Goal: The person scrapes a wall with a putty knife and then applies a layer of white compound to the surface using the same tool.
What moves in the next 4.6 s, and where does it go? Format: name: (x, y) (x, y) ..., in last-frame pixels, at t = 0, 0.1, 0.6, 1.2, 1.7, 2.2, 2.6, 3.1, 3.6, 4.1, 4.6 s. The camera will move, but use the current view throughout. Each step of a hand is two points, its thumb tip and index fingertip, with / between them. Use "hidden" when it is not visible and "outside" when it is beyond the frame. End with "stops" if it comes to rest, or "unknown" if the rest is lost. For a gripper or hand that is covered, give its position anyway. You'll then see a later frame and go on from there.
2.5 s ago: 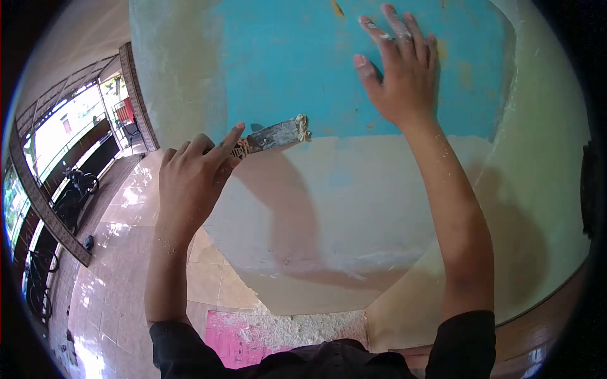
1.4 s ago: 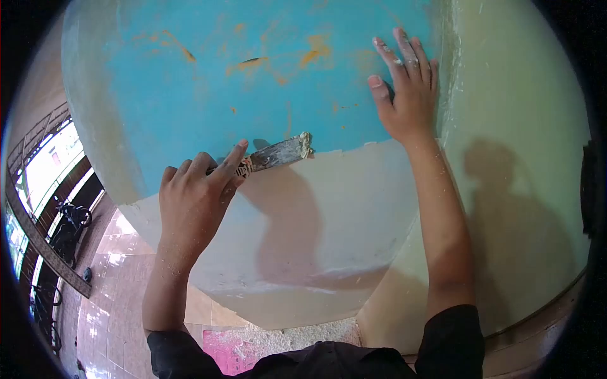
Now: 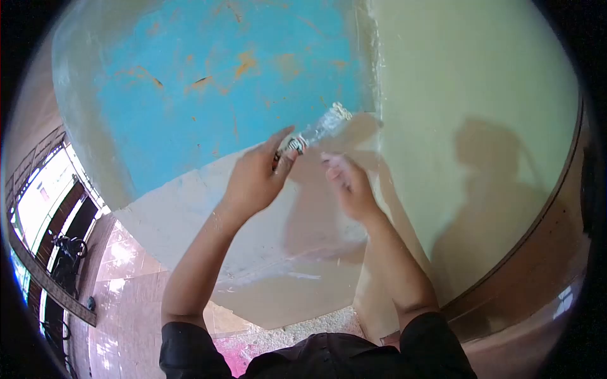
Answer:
putty knife with black and orange handle: (306, 138) (316, 155) (306, 175) (300, 142) (311, 137) (338, 134) (300, 121) (289, 148) (321, 125) (286, 145) (287, 158)
left hand: (291, 154)/(287, 128) (299, 171)/(296, 148) (298, 215)/(292, 173) (195, 105)/(189, 76) (197, 106)/(189, 78) (197, 107)/(192, 77) (198, 107)/(193, 78) (198, 109)/(193, 79) stops
right hand: (326, 172)/(324, 162) (320, 182)/(312, 170) (306, 193)/(294, 188) (315, 168)/(315, 142) (317, 162)/(313, 139) (339, 156)/(342, 133) (309, 147)/(306, 123) (301, 172)/(295, 149) (323, 150)/(324, 131) (301, 172)/(293, 150) (303, 178)/(292, 165)

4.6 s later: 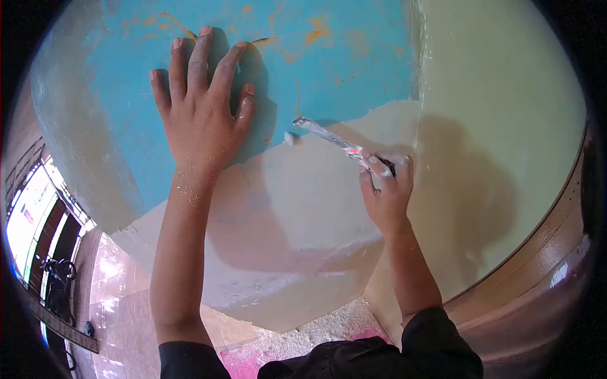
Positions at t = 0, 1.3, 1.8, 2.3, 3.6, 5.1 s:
putty knife with black and orange handle: (347, 148) (370, 152) (370, 151) (369, 153) (274, 32) outside
right hand: (363, 169)/(360, 154) (369, 187)/(380, 159) (366, 185)/(377, 163) (361, 191)/(375, 165) (275, 74)/(285, 44) outside

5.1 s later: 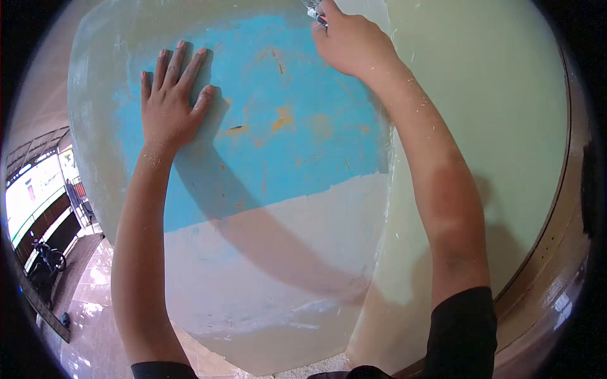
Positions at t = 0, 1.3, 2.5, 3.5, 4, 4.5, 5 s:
putty knife with black and orange handle: (315, 9) (315, 23) (350, 40) (357, 36) (360, 45) (358, 36) (355, 37)
right hand: (324, 28)/(335, 14) (314, 57)/(325, 40) (342, 68)/(356, 48) (356, 62)/(366, 46) stops

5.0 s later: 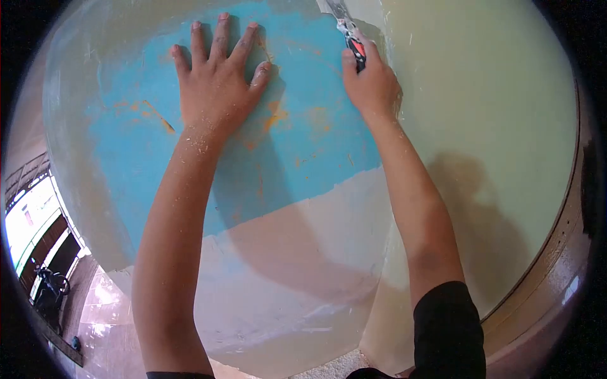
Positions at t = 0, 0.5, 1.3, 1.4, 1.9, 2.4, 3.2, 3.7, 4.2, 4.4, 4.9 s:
putty knife with black and orange handle: (345, 25) (349, 35) (353, 52) (353, 50) (353, 51) (348, 56) (351, 57) (351, 58) (354, 56) (354, 59) (353, 61)
left hand: (260, 63)/(252, 24) (270, 77)/(263, 40) (267, 92)/(264, 55) (269, 97)/(264, 60) unknown
right hand: (347, 57)/(358, 37) (349, 63)/(363, 50) (354, 80)/(360, 64) (353, 81)/(360, 64) (351, 85)/(361, 64) (347, 89)/(356, 70) (350, 86)/(360, 65) (353, 85)/(360, 71) (349, 89)/(363, 69) (349, 92)/(362, 71) (353, 97)/(362, 76)

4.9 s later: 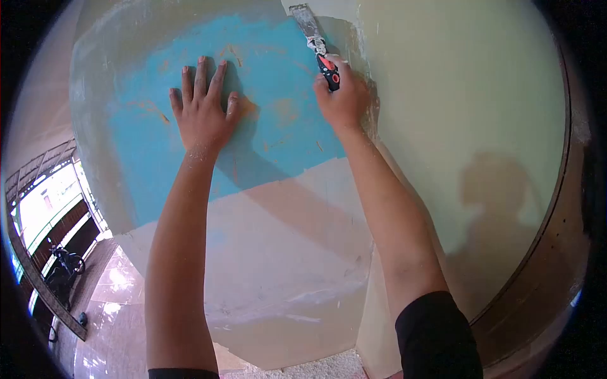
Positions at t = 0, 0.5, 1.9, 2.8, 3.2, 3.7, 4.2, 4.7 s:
putty knife with black and orange handle: (316, 44) (317, 48) (317, 53) (312, 58) (308, 61) (307, 61) (306, 63) (304, 66)
left hand: (229, 94)/(224, 62) (226, 85)/(222, 52) (227, 91)/(222, 59) (226, 95)/(220, 62) (228, 95)/(220, 63) (228, 99)/(221, 68) (229, 103)/(221, 72) (225, 105)/(217, 75)
right hand: (319, 79)/(328, 57) (320, 86)/(327, 62) (315, 87)/(326, 66) (313, 92)/(324, 76) (312, 98)/(321, 79) stops

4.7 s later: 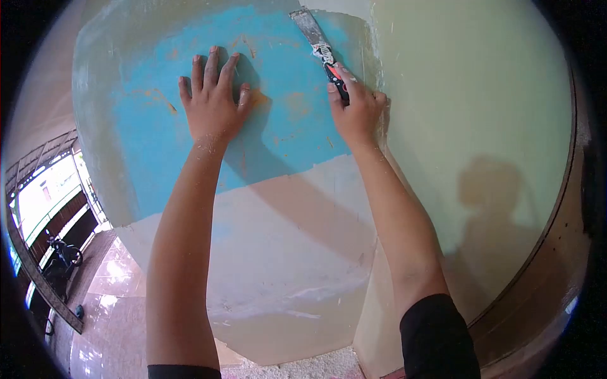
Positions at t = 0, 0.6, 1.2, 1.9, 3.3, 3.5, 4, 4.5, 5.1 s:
putty knife with black and orange handle: (322, 52) (322, 53) (323, 56) (324, 57) (324, 61) (325, 62) (326, 62) (326, 65) (321, 65)
right hand: (329, 87)/(336, 66) (328, 88)/(337, 71) (326, 90)/(334, 74) (326, 90)/(335, 76) (326, 93)/(335, 82) (325, 95)/(335, 84) (325, 95)/(335, 84) (323, 98)/(333, 79) (322, 103)/(331, 78)

